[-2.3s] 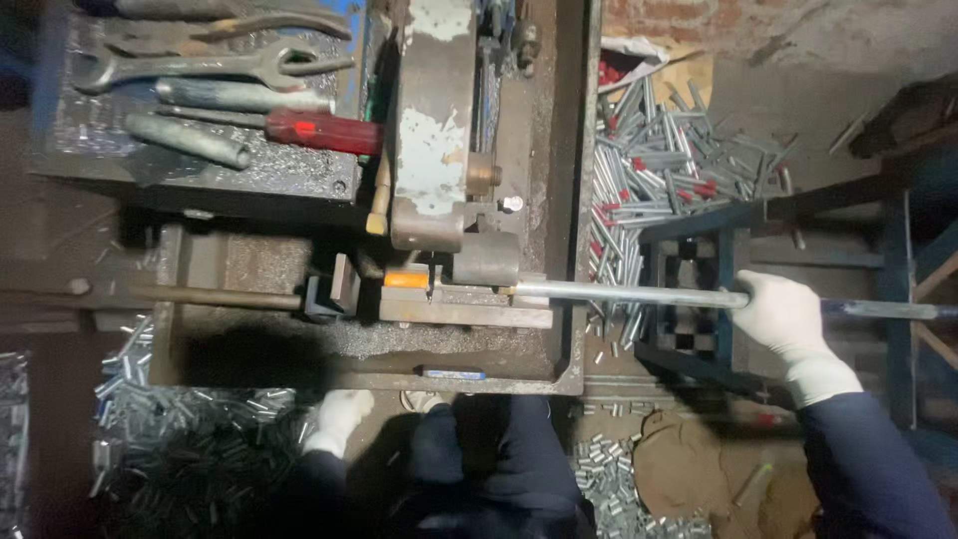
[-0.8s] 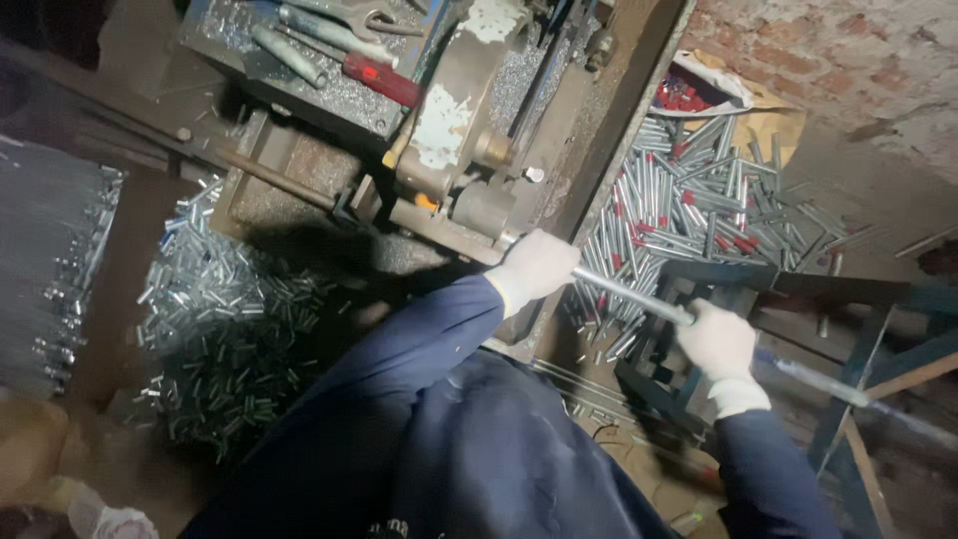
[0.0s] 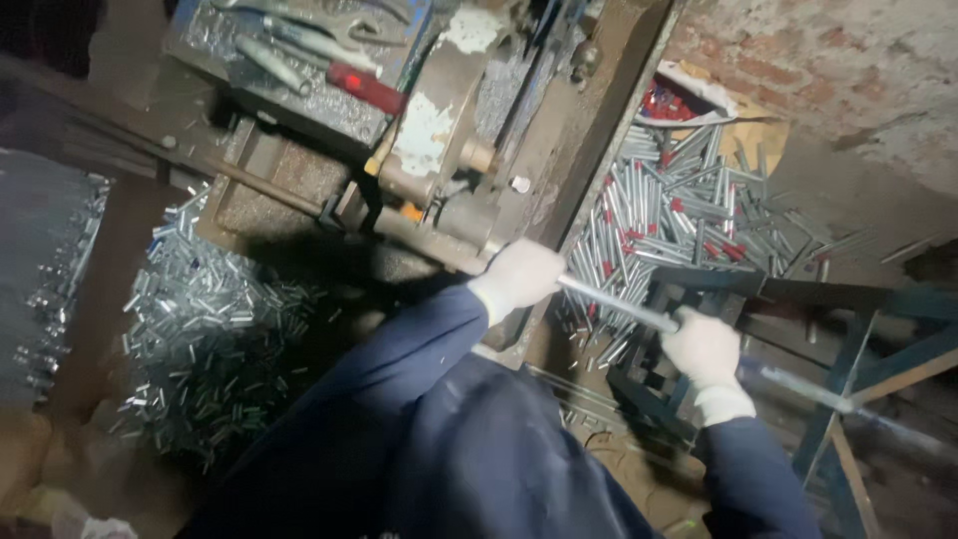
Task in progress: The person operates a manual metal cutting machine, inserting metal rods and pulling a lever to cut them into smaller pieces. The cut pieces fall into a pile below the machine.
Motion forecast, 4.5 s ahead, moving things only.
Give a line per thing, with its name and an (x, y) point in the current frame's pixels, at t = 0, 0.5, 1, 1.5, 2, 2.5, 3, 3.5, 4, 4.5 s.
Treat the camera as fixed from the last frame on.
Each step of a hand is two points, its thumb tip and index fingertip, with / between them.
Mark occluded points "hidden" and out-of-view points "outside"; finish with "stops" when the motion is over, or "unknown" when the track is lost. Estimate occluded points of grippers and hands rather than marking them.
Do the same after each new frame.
long silver metal rod with blue markings: (704, 341) (713, 377) (721, 337) (713, 351) (717, 352) (712, 359) (709, 355) (704, 359) (702, 356) (700, 343)
left hand: (557, 282)/(547, 281) (540, 308)/(531, 299) (558, 265)/(549, 261) (554, 285)/(546, 277) (545, 278)/(536, 272) (548, 298)/(547, 272) (558, 299)/(554, 277) (551, 299)/(548, 275) (548, 296)/(547, 274) (551, 283)/(546, 271)
right hand: (661, 326)/(676, 324) (649, 350)/(655, 346) (667, 318)/(673, 308) (660, 335)/(667, 326) (738, 364)/(741, 355) (707, 369)/(718, 362) (692, 362)/(704, 362) (669, 345)/(681, 341) (657, 344)/(670, 330) (665, 335)/(676, 321)

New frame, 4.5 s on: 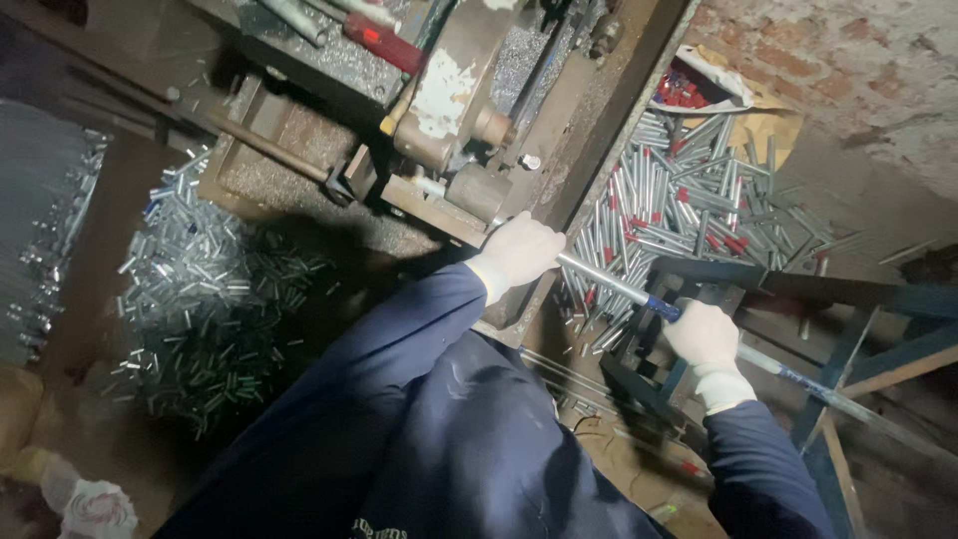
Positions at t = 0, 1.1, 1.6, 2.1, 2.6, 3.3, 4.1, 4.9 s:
long silver metal rod with blue markings: (700, 328) (694, 313) (692, 305) (693, 304) (700, 325) (703, 335) (696, 331) (690, 330)
right hand: (666, 319)/(677, 307) (679, 314)/(694, 303) (690, 314)/(691, 314) (687, 308)/(690, 303) (738, 339)/(747, 352) (731, 335)/(738, 352) (705, 342)/(724, 350) (699, 344)/(724, 350)

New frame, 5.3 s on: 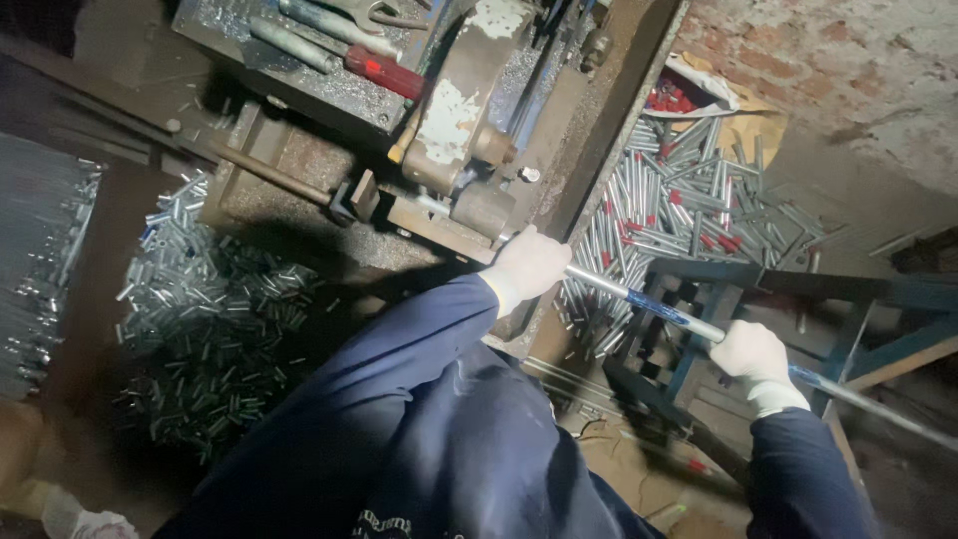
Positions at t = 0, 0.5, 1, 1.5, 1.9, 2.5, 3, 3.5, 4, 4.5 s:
right hand: (708, 342)/(728, 346) (712, 340)/(728, 338) (700, 321)/(713, 329) (696, 349)/(709, 355) (703, 333)/(720, 332) (758, 358)/(765, 345) (753, 368)/(771, 369) (744, 360)/(768, 365) (731, 338)/(741, 358) (728, 352)/(745, 356)

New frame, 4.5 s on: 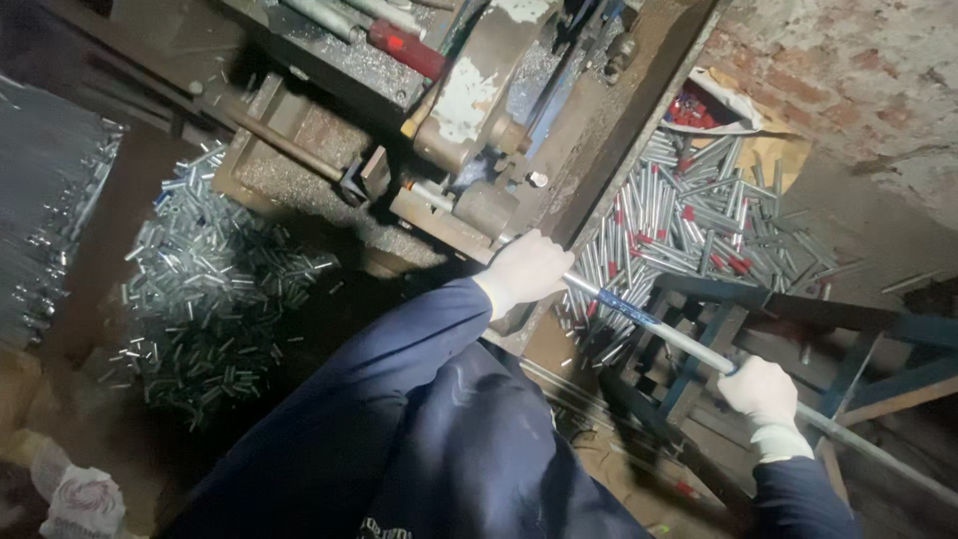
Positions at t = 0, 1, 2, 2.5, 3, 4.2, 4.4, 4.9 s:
long silver metal rod with blue markings: (698, 350) (702, 340) (705, 351) (709, 343) (702, 330) (702, 358) (697, 350) (689, 340)
right hand: (725, 371)/(742, 377) (736, 371)/(752, 374) (696, 353)/(711, 352) (714, 366)/(729, 366) (713, 356)/(724, 357) (741, 378)/(756, 386) (753, 401)/(761, 391) (734, 383)/(750, 387)

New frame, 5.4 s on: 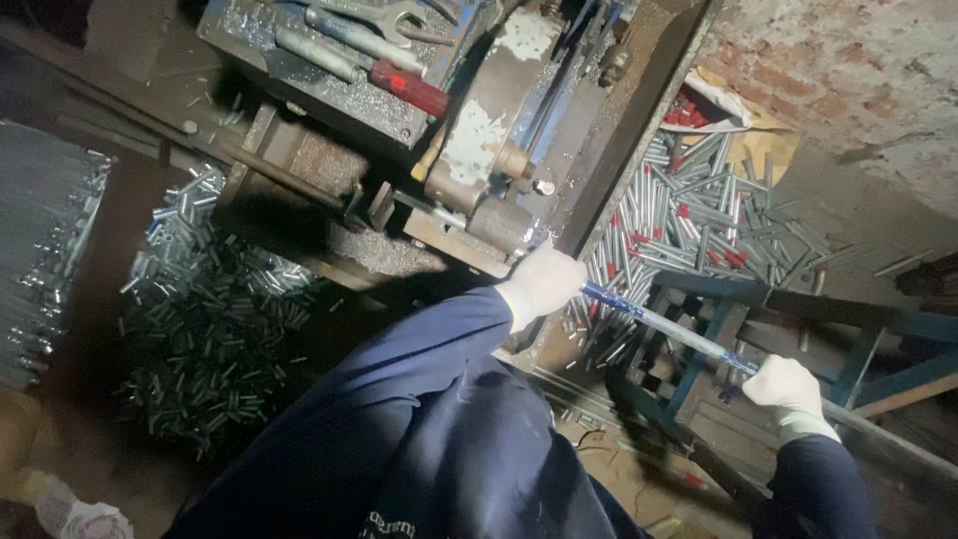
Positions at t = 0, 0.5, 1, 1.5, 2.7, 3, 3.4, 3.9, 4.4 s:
long silver metal rod with blue markings: (698, 341) (705, 334) (715, 358) (719, 352) (711, 358) stops
right hand: (752, 381)/(765, 381) (759, 372)/(755, 360) (708, 367)/(725, 365) (723, 368)/(728, 368) (736, 378)/(745, 377) (733, 377)/(740, 376) (734, 360)/(740, 376) (727, 364)/(735, 379) (721, 374)/(737, 375)

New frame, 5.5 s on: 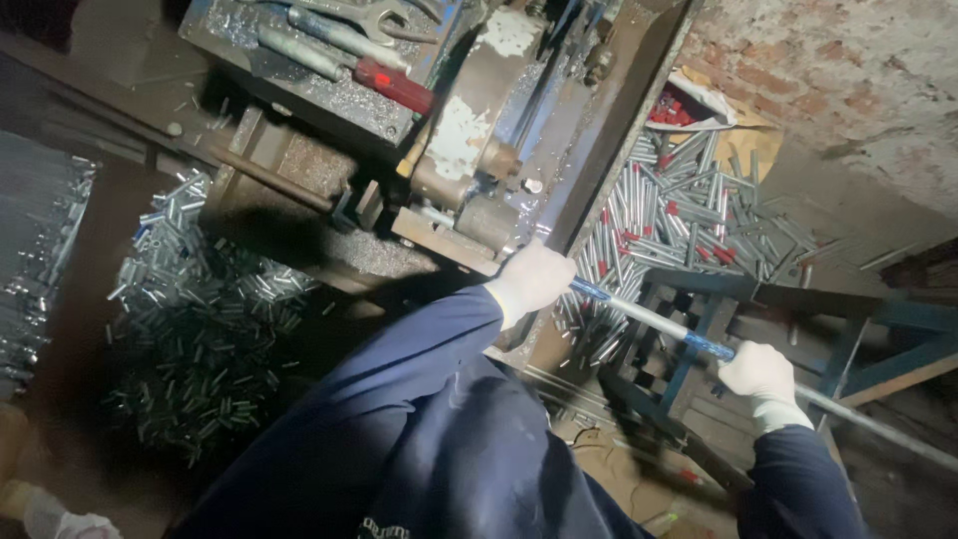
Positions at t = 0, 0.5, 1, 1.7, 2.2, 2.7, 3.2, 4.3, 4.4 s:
right hand: (719, 359)/(736, 365) (726, 356)/(728, 352) (696, 340)/(713, 350) (709, 354)/(722, 352) (702, 338)/(709, 330) (751, 377)/(767, 377) (745, 348)/(755, 369) (724, 362)/(741, 367) (729, 367)/(743, 366)

